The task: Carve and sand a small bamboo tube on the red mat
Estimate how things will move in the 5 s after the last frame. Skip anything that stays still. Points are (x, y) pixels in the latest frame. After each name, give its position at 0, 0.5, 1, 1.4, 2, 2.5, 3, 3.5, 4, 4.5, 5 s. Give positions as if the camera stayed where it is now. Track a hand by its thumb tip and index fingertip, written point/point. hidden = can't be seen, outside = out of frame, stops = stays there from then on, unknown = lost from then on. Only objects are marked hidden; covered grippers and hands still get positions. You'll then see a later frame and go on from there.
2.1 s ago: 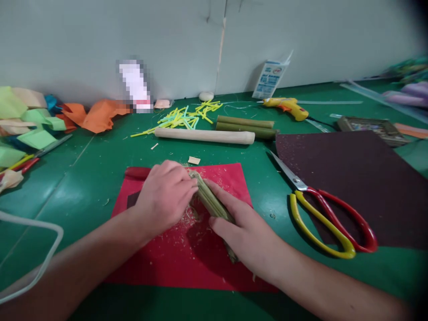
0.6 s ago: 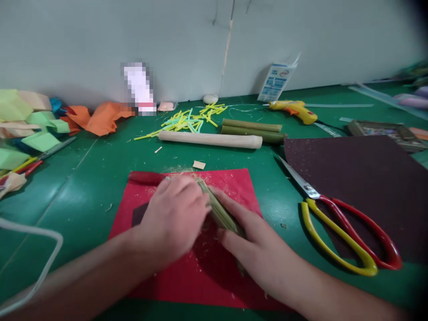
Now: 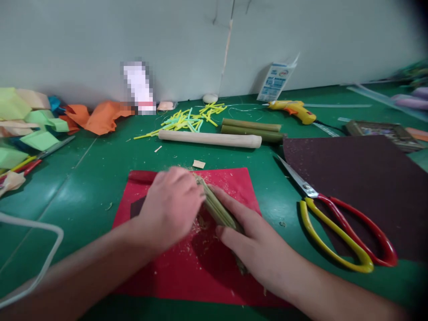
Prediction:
small dark sandpaper strip: (137, 208) (142, 220) (142, 220) (136, 211) (139, 213) (134, 207) (130, 202) (131, 201) (132, 200) (138, 210) (129, 203)
left hand: (207, 200)/(206, 199) (207, 204)/(208, 201) (209, 202)/(209, 201) (207, 201)/(207, 198) (205, 204)/(209, 198) (191, 195)/(196, 189) (191, 188)/(197, 179) (185, 183)/(193, 173) (193, 192)/(198, 183) (198, 198)/(200, 193) (192, 192)/(197, 185)

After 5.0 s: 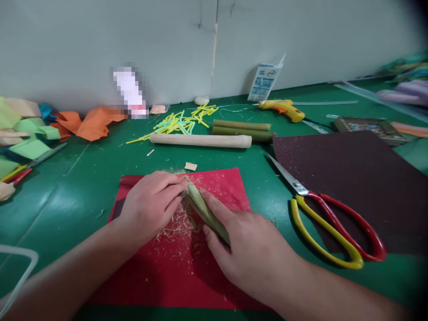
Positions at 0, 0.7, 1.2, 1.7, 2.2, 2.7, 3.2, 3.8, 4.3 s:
short shaved green bamboo tube: (206, 213) (207, 198) (203, 191) (197, 194) (204, 211) (205, 195) (206, 202) (199, 189) (198, 187)
small dark sandpaper strip: (119, 209) (156, 203) (185, 198) (178, 218) (173, 243) (110, 220) (117, 207) (129, 202) (142, 200)
left hand: (183, 195)/(189, 187) (182, 196)/(191, 189) (195, 200)/(204, 200) (200, 211)/(207, 225) (195, 245)/(194, 260) (183, 201)/(191, 191) (179, 203)/(191, 192) (192, 203)/(202, 194) (207, 213)/(214, 207)
right hand: (213, 228)/(201, 192) (216, 220)/(204, 187) (199, 221)/(196, 177) (190, 234)/(192, 182) (216, 215)/(209, 182) (215, 201)/(224, 192) (227, 216)/(215, 202) (210, 219)/(206, 192) (213, 218)/(206, 201)

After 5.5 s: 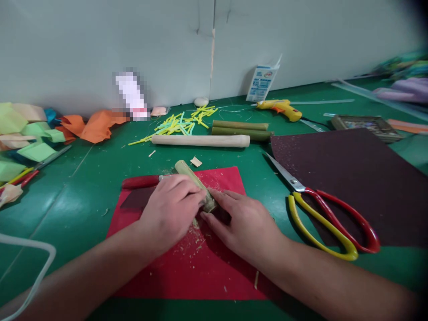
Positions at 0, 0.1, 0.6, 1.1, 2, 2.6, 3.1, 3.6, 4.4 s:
short shaved green bamboo tube: (196, 185) (195, 184) (196, 184) (197, 187) (206, 203) (205, 207) (204, 208) stops
small dark sandpaper strip: (136, 199) (142, 208) (135, 197) (130, 198) (142, 199) (147, 197) (143, 200) (142, 202) (142, 208)
left hand: (206, 205)/(212, 199) (205, 205)/(212, 200) (205, 204)/(211, 199) (191, 196)/(199, 189) (196, 224)/(209, 221) (197, 228)/(209, 224) (197, 227)/(209, 223) (197, 229)/(207, 225) (194, 232)/(206, 228)
right hand: (210, 214)/(206, 198) (210, 214)/(206, 197) (210, 213)/(207, 199) (209, 215)/(214, 207) (224, 207)/(196, 199) (224, 236)/(196, 190) (213, 251)/(194, 185) stops

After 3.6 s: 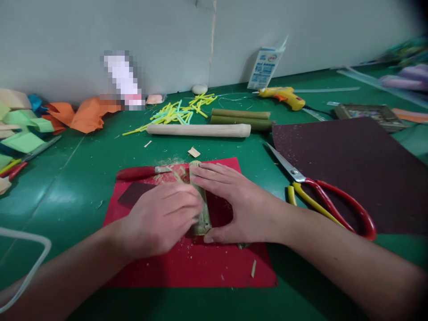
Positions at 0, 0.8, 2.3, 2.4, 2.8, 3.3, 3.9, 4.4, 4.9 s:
short shaved green bamboo tube: (201, 198) (199, 199) (200, 200) (200, 200) (201, 199) (197, 202) (195, 205) (193, 200) (195, 206)
small dark sandpaper strip: (136, 193) (136, 199) (145, 193) (141, 194) (150, 191) (140, 197) (130, 190) (136, 196) (139, 185)
left hand: (194, 220)/(205, 216) (192, 223)/(204, 218) (193, 232)/(207, 228) (190, 234)/(205, 230) (194, 231)/(207, 228) (193, 230)/(205, 227) (190, 212)/(196, 208) (191, 214)/(197, 212) (189, 221)/(200, 220)
right hand: (209, 243)/(189, 178) (208, 243)/(190, 178) (204, 246)/(189, 179) (204, 244)/(188, 179) (199, 237)/(184, 183) (201, 236)/(184, 183) (193, 246)/(179, 185) (194, 247)/(183, 174) (196, 241)/(184, 168)

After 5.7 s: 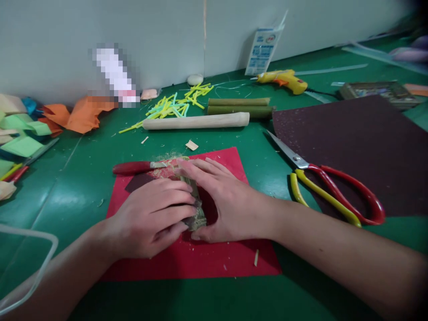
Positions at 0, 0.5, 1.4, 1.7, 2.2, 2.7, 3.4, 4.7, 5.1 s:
small dark sandpaper strip: (140, 183) (141, 182) (125, 180) (126, 181) (131, 184) (164, 208) (174, 214) (116, 219) (116, 220)
left hand: (183, 222)/(197, 214) (182, 224)/(197, 208) (177, 188)/(182, 175) (182, 194)/(186, 184) (179, 216)/(195, 209) (175, 204)/(183, 193) (180, 216)/(192, 205) (181, 229)/(199, 219) (180, 205)/(190, 197)
right hand: (196, 235)/(179, 162) (194, 237)/(178, 162) (195, 236)/(179, 159) (194, 237)/(177, 160) (194, 239)/(180, 161) (195, 240)/(180, 161) (195, 240)/(179, 163) (207, 250)/(183, 160) (203, 252)/(178, 157)

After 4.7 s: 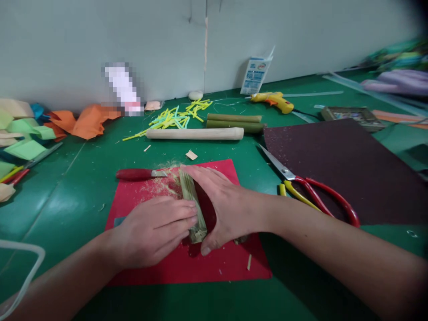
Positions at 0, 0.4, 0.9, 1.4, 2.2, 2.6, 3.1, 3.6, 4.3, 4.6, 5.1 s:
short shaved green bamboo tube: (192, 204) (191, 208) (190, 208) (191, 208) (191, 209) (192, 208) (191, 211) (192, 211) (190, 209) (189, 210) (194, 214)
small dark sandpaper strip: (120, 222) (120, 223) (119, 224) (123, 221) (120, 225) (118, 227) hidden hidden (124, 227) (123, 218) (123, 208)
left hand: (180, 234)/(197, 225) (179, 211)/(189, 204) (184, 222)/(194, 214) (187, 226)/(196, 222) (180, 211)/(190, 199) (182, 229)/(195, 217) (183, 220)/(196, 212) (184, 215)/(194, 203) (186, 223)/(199, 215) (182, 227)/(197, 217) (180, 219)/(194, 210)

